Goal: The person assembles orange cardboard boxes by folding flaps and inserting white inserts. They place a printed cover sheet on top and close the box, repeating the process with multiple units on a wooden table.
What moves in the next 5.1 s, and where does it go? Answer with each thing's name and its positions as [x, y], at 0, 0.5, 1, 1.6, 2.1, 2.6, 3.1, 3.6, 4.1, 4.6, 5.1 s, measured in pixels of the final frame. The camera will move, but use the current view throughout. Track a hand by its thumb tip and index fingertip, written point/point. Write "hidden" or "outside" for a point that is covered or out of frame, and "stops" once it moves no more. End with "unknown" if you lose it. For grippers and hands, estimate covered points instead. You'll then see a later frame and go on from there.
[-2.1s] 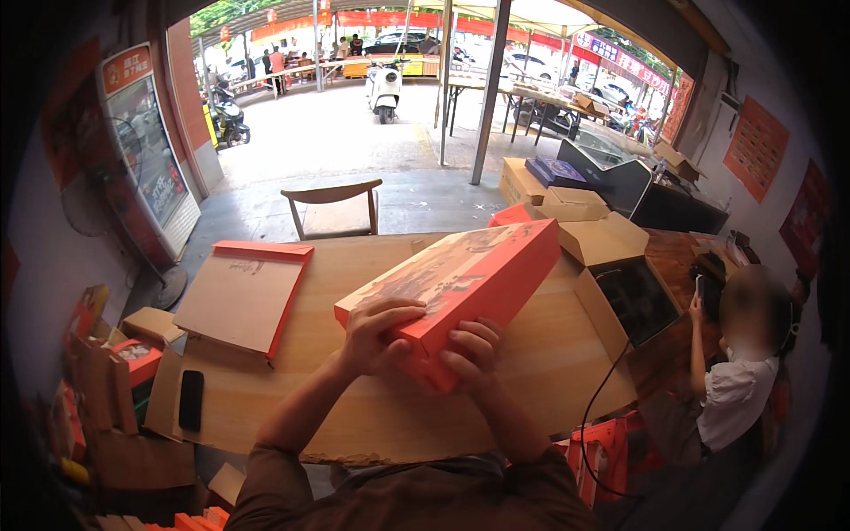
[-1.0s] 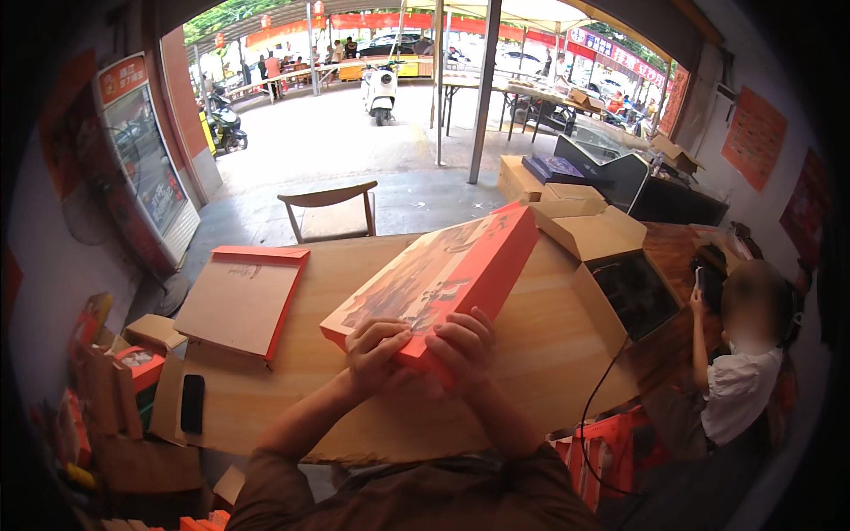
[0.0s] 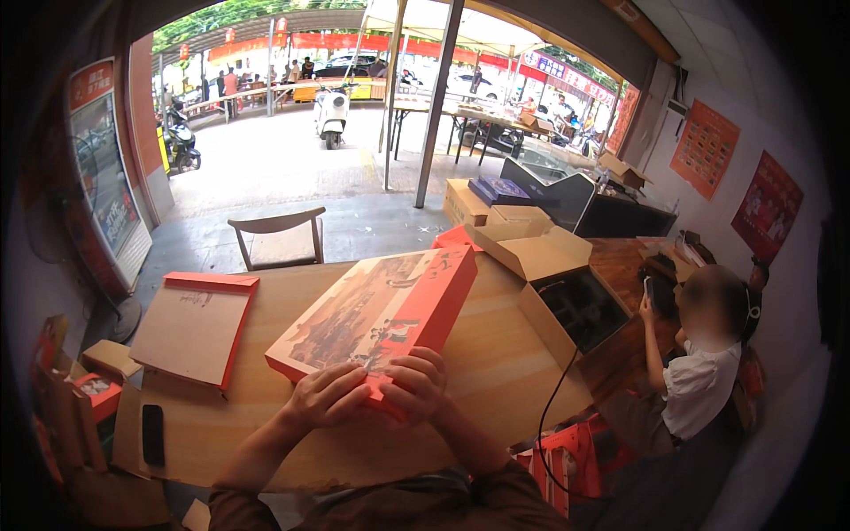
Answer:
orange box lid with printed painting: [376, 311] [374, 317] [372, 312] [368, 301] [366, 278] [313, 252] [314, 253] [308, 250] [342, 256] [346, 289] [320, 212]
orange box base with six small packs: [396, 405] [429, 361] [430, 352] [407, 341] [387, 346] [363, 356] [386, 406] stops
left hand: [371, 399]/[364, 385] [370, 398]/[369, 394] [369, 380]/[384, 374] [346, 354]/[348, 335] [298, 314]/[290, 287] [218, 259]/[215, 239] [227, 242]/[220, 227] [219, 239]/[211, 235] [255, 244]/[247, 237] [264, 305]/[250, 295] [211, 263]/[218, 269]
right hand: [381, 415]/[382, 382] [384, 421]/[412, 399] [380, 410]/[388, 388] [359, 402]/[360, 363] [352, 430]/[364, 408] [352, 460]/[354, 439] [396, 250]/[429, 211] [398, 212]/[392, 208] [455, 239]/[455, 222] [458, 258]/[460, 236] [411, 299]/[422, 278]

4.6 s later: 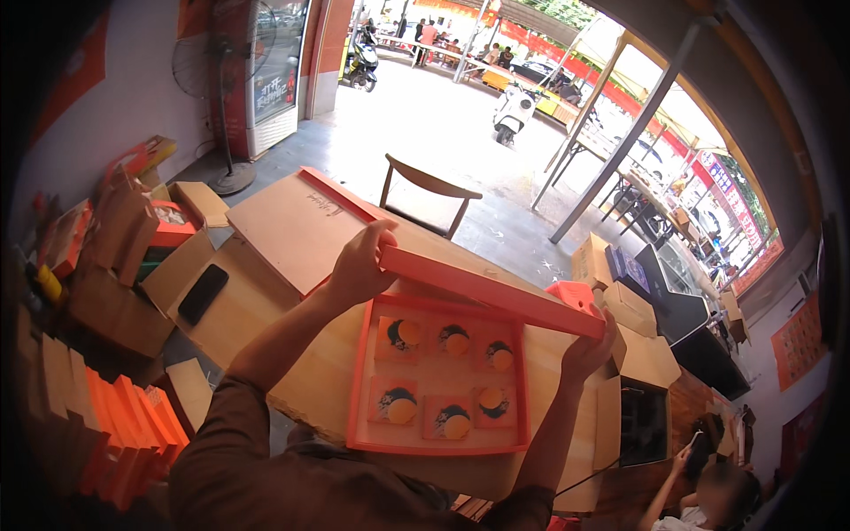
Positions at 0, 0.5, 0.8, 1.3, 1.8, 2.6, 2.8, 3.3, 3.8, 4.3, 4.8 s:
orange box lid with printed painting: [489, 289] [510, 207] [509, 238] [455, 274] [437, 290] [435, 291] [440, 287] [434, 293] [429, 298] stops
left hand: [404, 255]/[396, 238] [378, 187]/[379, 195] [379, 244]/[385, 242] [363, 286]/[363, 273] [378, 334]/[365, 317] [416, 355]/[404, 352] [417, 359]/[410, 352] [395, 362]/[388, 353] [363, 349]/[344, 338] [369, 362]/[350, 345] [372, 363]/[369, 355]
right hand: [592, 322]/[605, 305] [540, 336]/[563, 324] [455, 358]/[463, 353] [435, 378]/[439, 377] [443, 372]/[448, 374] [447, 371]/[458, 375] [448, 374]/[461, 376] [457, 392]/[463, 387] [464, 389]/[469, 391] [465, 391]/[473, 390] [450, 389]/[456, 389]

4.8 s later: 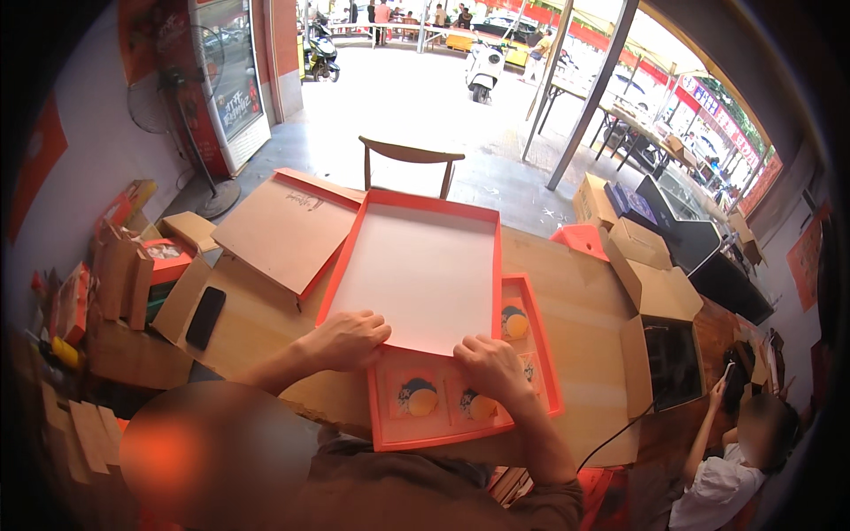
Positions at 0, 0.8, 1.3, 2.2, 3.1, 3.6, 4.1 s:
orange box lid with printed painting: [418, 272] [418, 281] [420, 282] [431, 299] [454, 309] [466, 331] [457, 346]
left hand: [378, 348]/[373, 340] [377, 365]/[362, 347] [367, 357]/[343, 352] [352, 342]/[327, 342] [298, 351]/[321, 340] [337, 377]/[361, 373] [349, 402]/[357, 393]
right hand: [462, 359]/[468, 359] [468, 371]/[474, 373] [463, 370]/[478, 371] [521, 383]/[563, 339] [567, 392]/[536, 383] [581, 392]/[558, 390] [574, 388]/[555, 377]

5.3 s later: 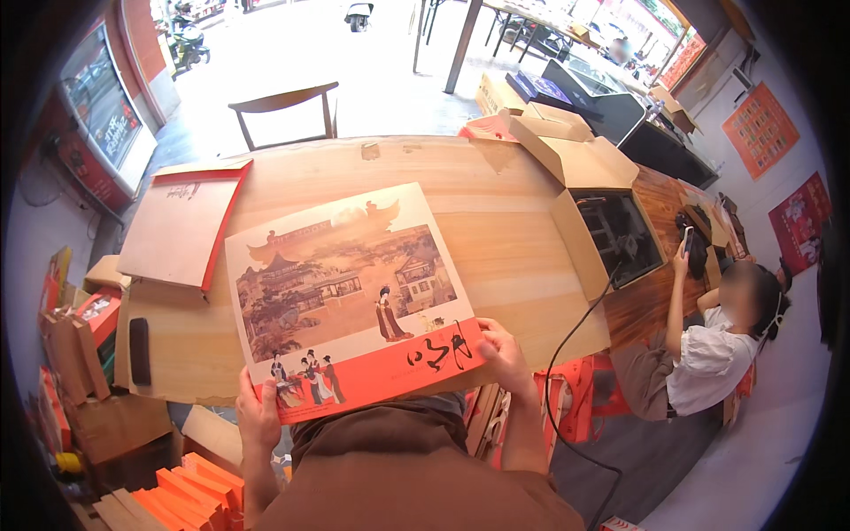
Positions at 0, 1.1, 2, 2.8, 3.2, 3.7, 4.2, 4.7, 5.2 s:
orange box lid with printed painting: [352, 300] [351, 298] [369, 323] [360, 300] [359, 273] [352, 251] stops
left hand: [269, 379]/[257, 361] [279, 373]/[256, 348] [275, 252]/[284, 250] [293, 308]/[272, 264] [315, 344]/[289, 298] [320, 225]/[302, 190] [326, 225]/[307, 188] [266, 249]/[246, 228] [172, 291]/[170, 278]
right hand: [480, 336]/[469, 347] [458, 348]/[476, 312] [464, 252]/[458, 240] [449, 318]/[463, 277] [426, 340]/[454, 289] [403, 240]/[419, 198] [406, 242]/[419, 199] [455, 255]/[466, 235] [446, 341]/[478, 298]

